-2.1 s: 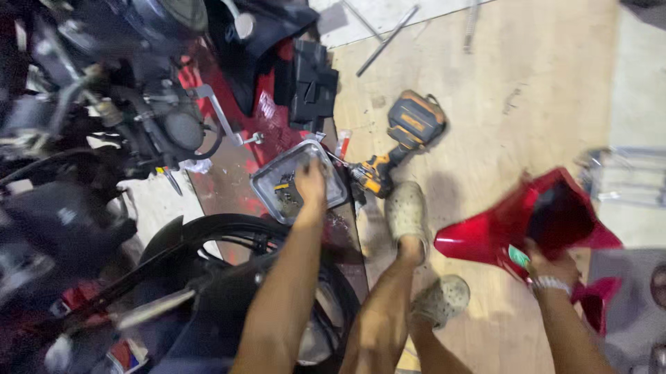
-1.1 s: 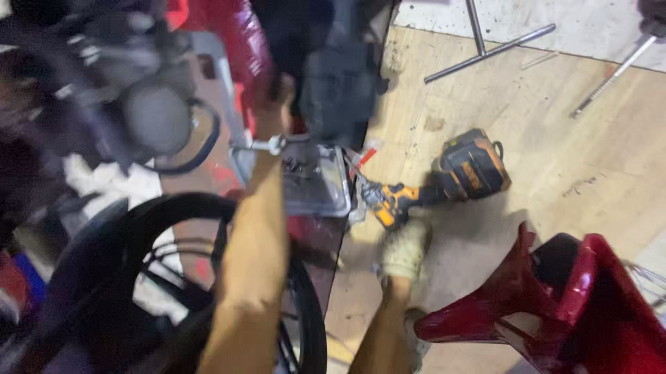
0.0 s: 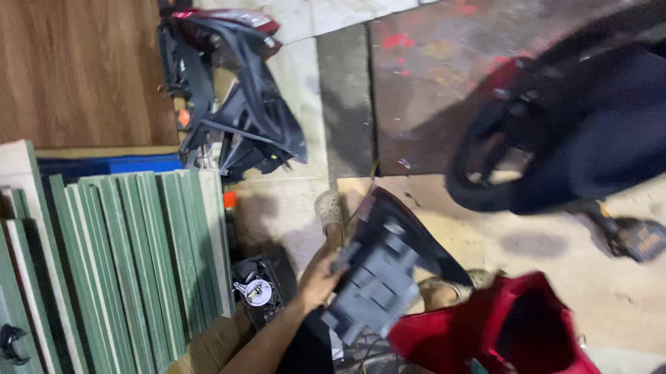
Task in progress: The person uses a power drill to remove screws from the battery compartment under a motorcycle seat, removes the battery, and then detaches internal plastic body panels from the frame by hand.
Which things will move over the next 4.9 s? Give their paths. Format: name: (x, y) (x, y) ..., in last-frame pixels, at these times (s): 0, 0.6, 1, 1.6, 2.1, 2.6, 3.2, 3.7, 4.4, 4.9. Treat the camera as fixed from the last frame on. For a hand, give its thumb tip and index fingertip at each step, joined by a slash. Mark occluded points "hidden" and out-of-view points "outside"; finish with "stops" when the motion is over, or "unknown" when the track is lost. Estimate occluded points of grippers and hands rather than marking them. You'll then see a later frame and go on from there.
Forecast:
red plastic fairing panel: (494, 332) (270, 148) (230, 127) (203, 73) (203, 73) hidden hidden hidden hidden hidden
black plastic cover pieces: (383, 272) (189, 90) (179, 79) hidden hidden hidden hidden hidden hidden hidden
left hand: (347, 266)/(344, 258) (185, 111)/(187, 114) (135, 151)/(136, 149) (222, 195)/(227, 191) outside/(511, 368) outside unknown
right hand: (511, 342)/(515, 338) (261, 145)/(271, 150) (225, 89)/(228, 104) (282, 198)/(290, 196) outside outside unknown

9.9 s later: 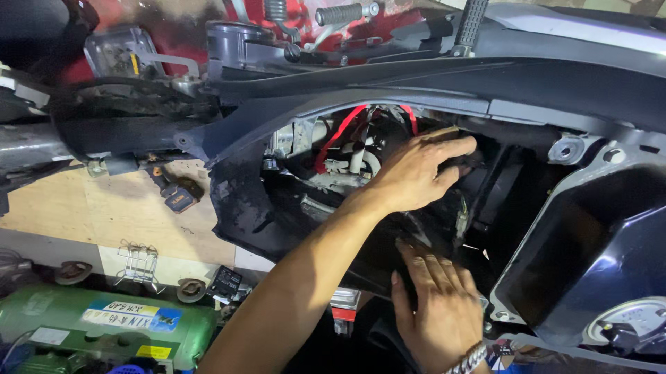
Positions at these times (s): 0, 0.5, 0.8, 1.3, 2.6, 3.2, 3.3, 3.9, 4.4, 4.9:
grey rag: hidden hidden hidden hidden (604, 190) (320, 222) (309, 234) (255, 291) (209, 259) (209, 259)
left hand: (455, 170)/(471, 143) (446, 172)/(470, 154) (446, 173)/(471, 152) (446, 176)/(469, 149) outside (275, 356)/(251, 323) (260, 359)/(244, 331) outside outside outside
right hand: (396, 277)/(404, 241) (379, 270)/(391, 248) (380, 269)/(390, 247) (377, 274)/(390, 255) outside outside outside outside outside outside

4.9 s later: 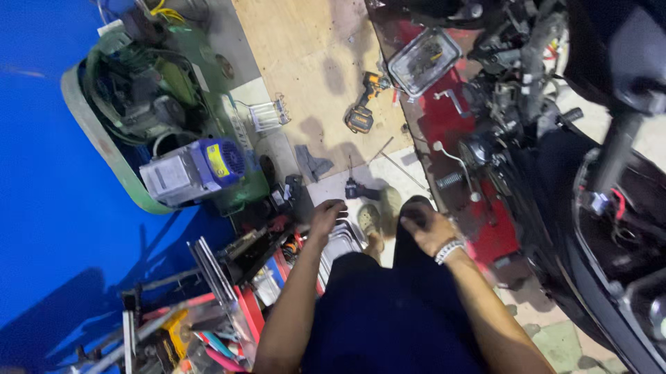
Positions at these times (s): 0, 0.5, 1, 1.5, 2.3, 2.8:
orange and black cordless drill: (366, 101) (366, 101) (368, 119) (384, 156) outside outside
left hand: (342, 205)/(344, 203) (325, 131)/(330, 135) (308, 167)/(311, 169) (331, 141)/(337, 144) (598, 337)/(590, 335) outside
right hand: (405, 221)/(408, 209) (365, 116)/(378, 112) (357, 115)/(380, 113) (377, 164)/(381, 152) outside outside

